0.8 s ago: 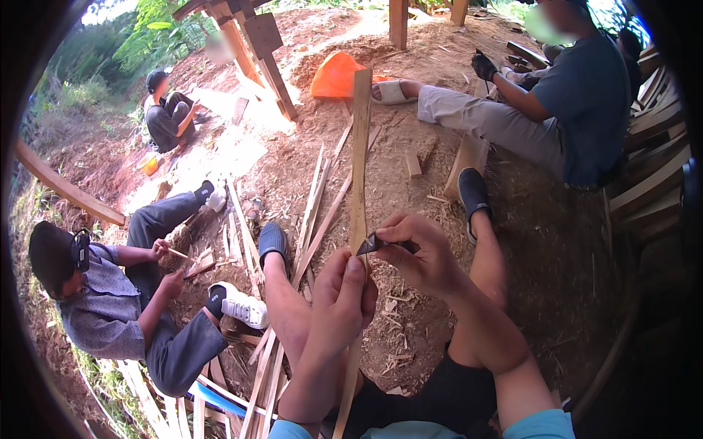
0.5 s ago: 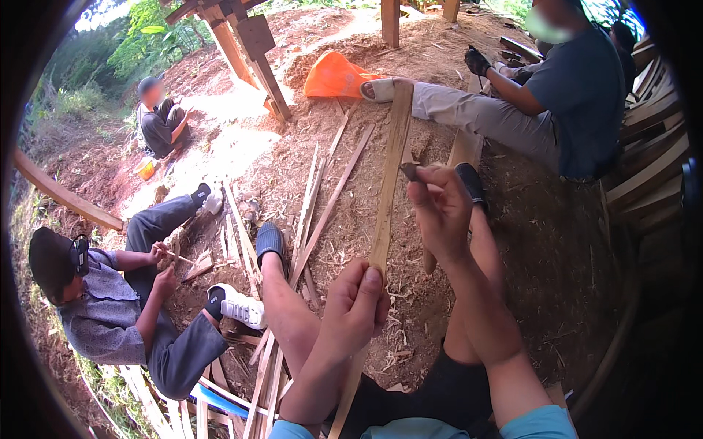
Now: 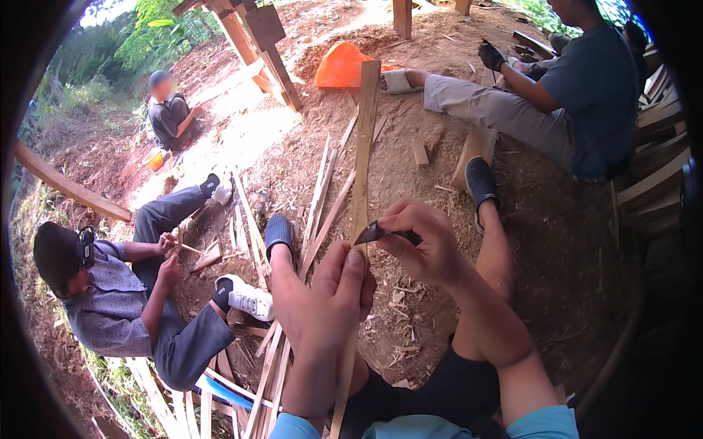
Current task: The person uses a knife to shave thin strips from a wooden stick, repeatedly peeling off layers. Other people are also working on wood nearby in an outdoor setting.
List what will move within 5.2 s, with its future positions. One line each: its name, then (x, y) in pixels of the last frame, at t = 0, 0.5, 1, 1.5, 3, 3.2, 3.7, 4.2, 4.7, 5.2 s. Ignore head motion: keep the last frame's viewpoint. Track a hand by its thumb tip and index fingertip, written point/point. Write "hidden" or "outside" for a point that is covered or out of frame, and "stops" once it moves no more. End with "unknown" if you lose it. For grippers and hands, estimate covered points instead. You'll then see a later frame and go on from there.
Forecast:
long flat wooden stick: (359, 225) (403, 253) (414, 249) (387, 261) (372, 275) stops
small dark-bladed knife: (382, 232) (447, 170) (453, 175) (410, 206) (406, 199) (407, 202) (395, 242) (396, 233) (404, 210) (404, 219)
left hand: (352, 252)/(363, 261) (394, 275)/(397, 291) (403, 270)/(405, 287) (375, 290)/(384, 300) (363, 298)/(369, 309) (363, 298)/(369, 313) (366, 302)/(372, 311) (366, 304)/(373, 312) (368, 304)/(375, 320) (364, 305)/(370, 323)
right hand: (377, 241)/(384, 230) (441, 186)/(445, 175) (443, 189)/(449, 180) (412, 217)/(418, 206) (406, 210)/(424, 206) (405, 220)/(421, 213) (400, 242)/(417, 235) (395, 248)/(414, 238) (403, 224)/(425, 221) (404, 225)/(427, 216)

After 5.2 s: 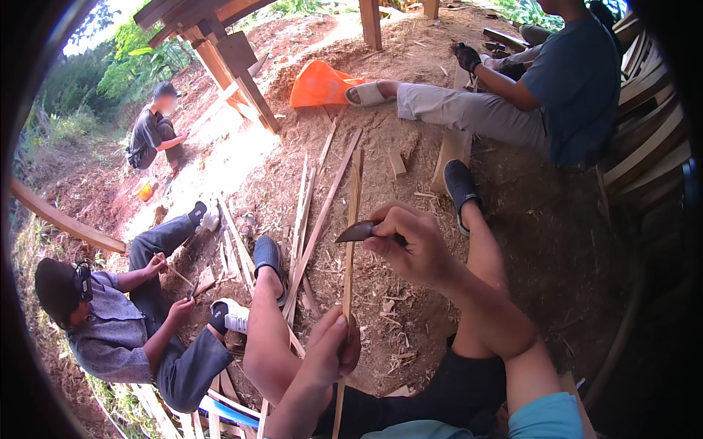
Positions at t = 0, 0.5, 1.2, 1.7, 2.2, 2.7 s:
long flat wooden stick: (348, 290) (349, 293) (353, 296) (343, 294) (363, 299) (340, 286)
small dark-bladed knife: (368, 230) (363, 236) (385, 189) (366, 238) (406, 166) (363, 246)
left hand: (342, 316)/(350, 332) (344, 316)/(351, 329) (345, 319)/(353, 337) (339, 323)/(348, 333) (351, 330)/(355, 346) (337, 309)/(344, 323)
right hand: (368, 236)/(390, 225) (366, 240)/(387, 232) (382, 198)/(404, 198) (363, 255)/(383, 243) (403, 179)/(416, 185) (360, 263)/(379, 252)

